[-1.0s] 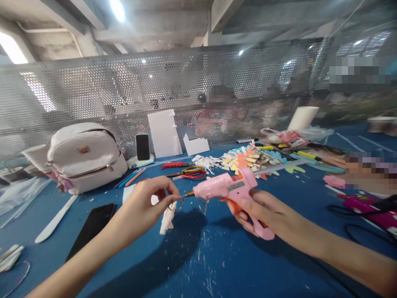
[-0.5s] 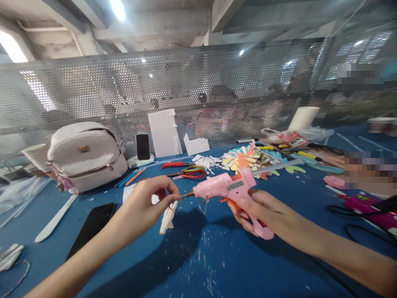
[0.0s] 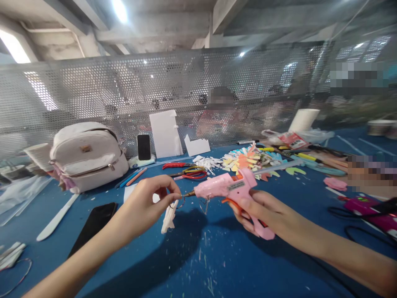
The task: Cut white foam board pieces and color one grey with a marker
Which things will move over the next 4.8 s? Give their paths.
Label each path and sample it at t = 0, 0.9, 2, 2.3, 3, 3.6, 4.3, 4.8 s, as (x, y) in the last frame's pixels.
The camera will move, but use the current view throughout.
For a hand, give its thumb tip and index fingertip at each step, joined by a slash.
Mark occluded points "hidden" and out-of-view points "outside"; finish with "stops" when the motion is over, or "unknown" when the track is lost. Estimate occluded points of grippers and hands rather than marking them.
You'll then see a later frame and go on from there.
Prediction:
white foam strip assembly: (169, 217) (170, 217) (169, 223) (176, 226) stops
right hand: (233, 194)/(239, 219) (234, 193)/(243, 219) (234, 192)/(244, 219) (234, 193)/(245, 220) (234, 192)/(250, 221) (235, 193)/(245, 219) stops

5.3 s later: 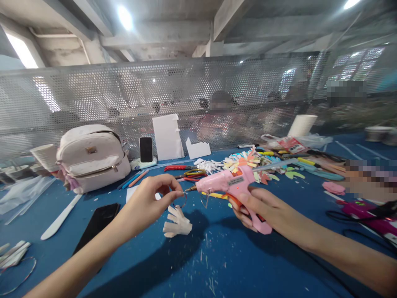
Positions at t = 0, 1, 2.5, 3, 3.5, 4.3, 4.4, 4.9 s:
pink hot glue gun: (239, 186) (249, 180) (275, 215) stops
thin beaded string loop: (185, 195) (189, 197) (171, 207) (175, 218) (179, 224) stops
left hand: (184, 191)/(181, 201) (190, 191)/(184, 201) (173, 203)/(169, 209) (176, 214)/(174, 221) (179, 217)/(177, 224) stops
right hand: (234, 191)/(239, 213) (244, 180)/(247, 203) (229, 216)/(219, 209) (178, 224)/(179, 220) (180, 222)/(181, 222) (181, 220)/(184, 221) (181, 219)/(184, 221) (184, 215)/(186, 219)

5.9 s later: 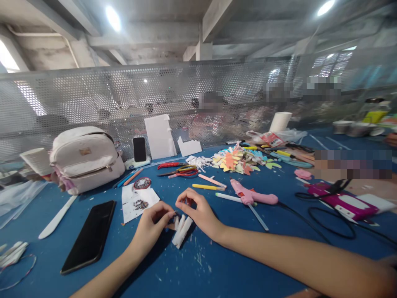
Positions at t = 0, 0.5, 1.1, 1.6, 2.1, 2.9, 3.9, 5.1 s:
right hand: (177, 202)/(178, 206) (179, 197)/(180, 205) (179, 198)/(177, 205) (174, 208)/(174, 210) stops

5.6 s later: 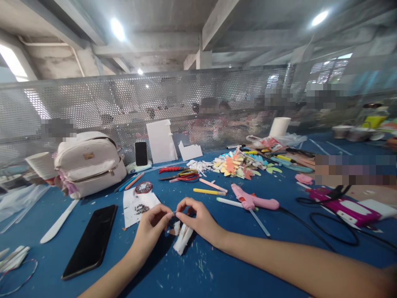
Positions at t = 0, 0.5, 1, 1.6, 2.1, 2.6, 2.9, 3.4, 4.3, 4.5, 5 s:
right hand: (177, 213)/(177, 215) (177, 213)/(177, 214) (177, 213)/(177, 215) (177, 213)/(177, 214) (177, 213)/(177, 214) (177, 213)/(177, 214) (177, 212)/(178, 213) (178, 213)/(180, 207) (178, 205)/(188, 215) (178, 203)/(191, 216) (176, 210)/(180, 213)

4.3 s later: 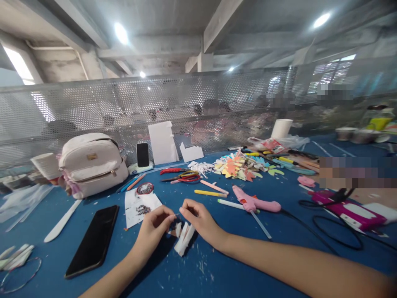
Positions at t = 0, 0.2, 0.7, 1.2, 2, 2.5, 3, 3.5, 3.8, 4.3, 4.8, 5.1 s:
right hand: (179, 206)/(189, 217) (178, 204)/(191, 217) (177, 211)/(181, 214) (177, 209)/(177, 212) (178, 208)/(180, 213) (181, 203)/(183, 209) (182, 200)/(188, 215) (179, 206)/(182, 210) stops

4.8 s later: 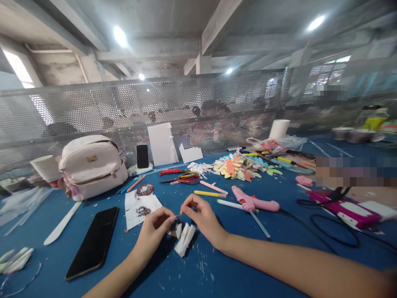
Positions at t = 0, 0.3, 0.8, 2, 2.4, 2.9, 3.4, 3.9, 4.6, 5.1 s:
right hand: (180, 205)/(184, 211) (180, 205)/(183, 212) (179, 207)/(182, 211) (179, 217)/(182, 208) stops

